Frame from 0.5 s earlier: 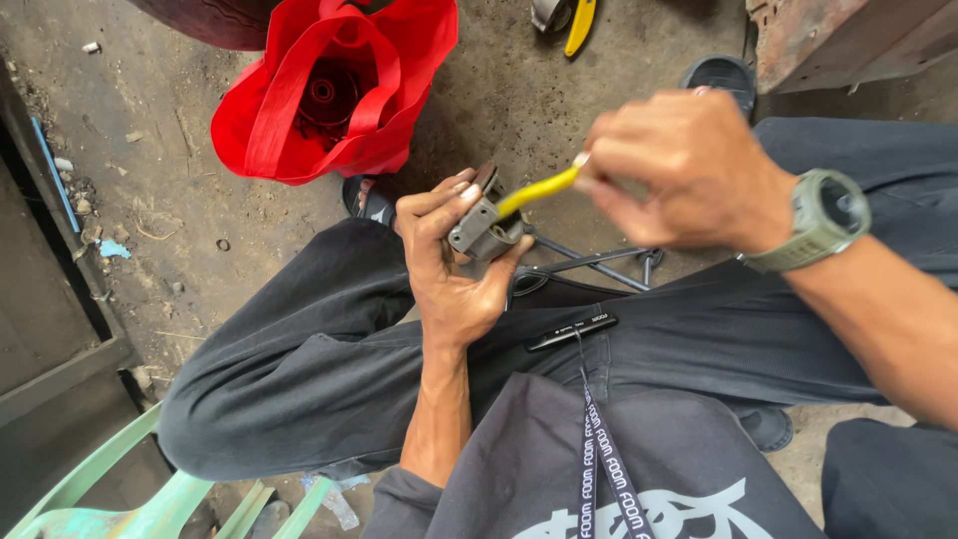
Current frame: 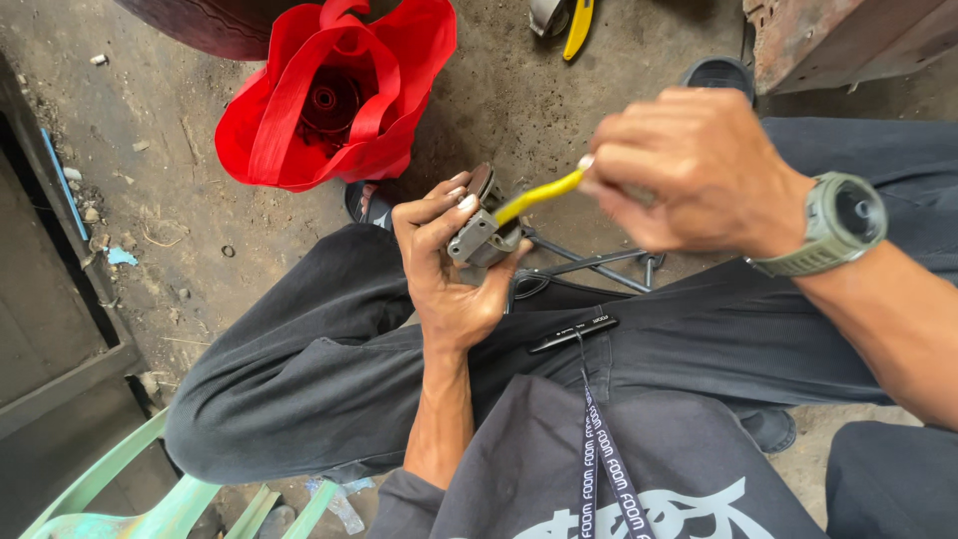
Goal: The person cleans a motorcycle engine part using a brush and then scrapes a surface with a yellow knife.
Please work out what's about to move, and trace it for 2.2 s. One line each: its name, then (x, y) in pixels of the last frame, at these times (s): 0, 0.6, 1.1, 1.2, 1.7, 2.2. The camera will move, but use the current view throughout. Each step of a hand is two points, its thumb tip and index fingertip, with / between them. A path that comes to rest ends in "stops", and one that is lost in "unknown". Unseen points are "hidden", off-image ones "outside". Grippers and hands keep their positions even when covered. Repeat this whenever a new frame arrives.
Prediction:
left hand: (527, 243)/(471, 207) (535, 239)/(479, 199) (534, 240)/(477, 195) (540, 242)/(483, 197) (543, 237)/(480, 187) (537, 240)/(479, 202)
right hand: (577, 176)/(615, 184) (570, 194)/(605, 203) (568, 201)/(607, 205) (573, 194)/(609, 191) (584, 190)/(621, 202) (584, 191)/(617, 189)

